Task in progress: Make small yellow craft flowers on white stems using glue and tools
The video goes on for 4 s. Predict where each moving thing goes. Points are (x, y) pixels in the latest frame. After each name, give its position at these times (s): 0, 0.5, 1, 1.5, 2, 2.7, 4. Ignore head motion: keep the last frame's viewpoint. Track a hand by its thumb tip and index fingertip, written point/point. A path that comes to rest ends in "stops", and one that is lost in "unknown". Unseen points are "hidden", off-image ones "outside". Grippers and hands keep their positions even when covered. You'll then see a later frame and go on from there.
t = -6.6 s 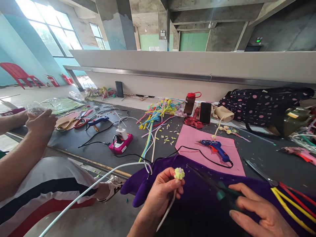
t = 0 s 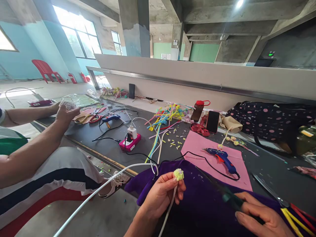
yellow flower on white stem: (178, 175) (187, 185) (196, 187) (203, 194) (206, 196) (205, 175) (226, 176)
left hand: (179, 179)/(181, 185) (188, 189)/(186, 189) (196, 190)/(195, 191) (202, 196)/(200, 196) (202, 200)/(201, 203) (206, 182)/(206, 182) (232, 187)/(232, 192)

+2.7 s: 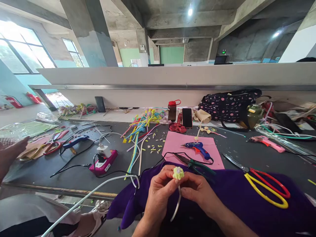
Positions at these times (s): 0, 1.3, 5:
yellow flower on white stem: (178, 174) (199, 167) (178, 128)
left hand: (179, 180)/(179, 180) (203, 176)/(204, 180) (182, 132)/(182, 135)
right hand: (181, 192)/(177, 186) (204, 181)/(202, 187) unknown

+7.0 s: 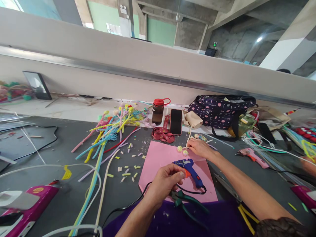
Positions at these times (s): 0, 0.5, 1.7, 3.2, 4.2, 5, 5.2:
yellow flower on white stem: (180, 149) (178, 144) (189, 138) (184, 134) (133, 147) stops
yellow flower on white stem: (186, 152) (181, 148) (194, 143) (190, 142) (144, 149) (141, 146) (141, 145)
left hand: (185, 173)/(185, 175) (185, 174)/(185, 176) (174, 162)/(174, 164) (158, 156)/(161, 153) (137, 157)/(137, 158) (140, 155)/(141, 156) (140, 155)/(141, 155)
right hand: (191, 147)/(189, 148) (187, 143)/(186, 145) (188, 142)/(184, 141) (180, 153)/(177, 153) (156, 169)/(161, 173) (140, 161)/(144, 160) (142, 156)/(144, 158)

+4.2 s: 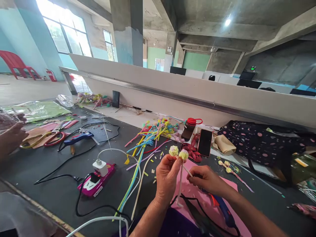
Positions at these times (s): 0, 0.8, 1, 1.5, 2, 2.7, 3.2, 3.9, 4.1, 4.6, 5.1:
yellow flower on white stem: (174, 151) (176, 149) (176, 151) (177, 151) (183, 153) (185, 152) (193, 147) (226, 165) (221, 166) (206, 168) (231, 163)
yellow flower on white stem: (183, 155) (183, 152) (183, 152) (187, 150) (191, 153) (190, 153) (199, 150) (232, 167) (228, 167) (213, 166) (238, 164)
left hand: (180, 160)/(179, 161) (181, 159)/(181, 161) (180, 160)/(180, 160) (182, 159)/(182, 160) (185, 162)/(186, 161) (185, 162)/(187, 162) (188, 162)/(186, 156) (179, 155)/(172, 145) (193, 166)/(183, 147) (200, 173)/(203, 184) (160, 147)/(166, 145)
right hand: (188, 177)/(192, 184) (180, 164)/(181, 165) (182, 161)/(182, 164) (185, 160)/(184, 162) (187, 162)/(186, 163) (186, 164)/(184, 163) (196, 160)/(194, 161) (241, 173)/(237, 173) (234, 172)/(230, 171) (219, 170)/(216, 171) (247, 170)/(244, 170)

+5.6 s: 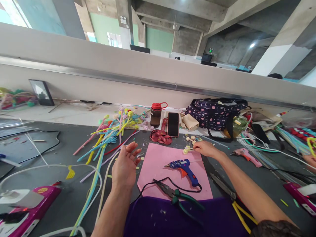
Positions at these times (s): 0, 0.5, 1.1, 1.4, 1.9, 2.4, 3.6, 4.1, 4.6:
left hand: (125, 146)/(134, 145) (129, 145)/(137, 145) (133, 146)/(138, 145) (164, 168)/(167, 181) (165, 233)/(168, 232) outside outside/(125, 231) outside outside
right hand: (196, 149)/(195, 151) (196, 146)/(193, 148) (194, 145)/(191, 146) (187, 192)/(179, 172) (194, 205)/(188, 209) (213, 171)/(207, 171) (181, 213)/(175, 215) (166, 208)/(166, 210) (167, 215)/(166, 217)

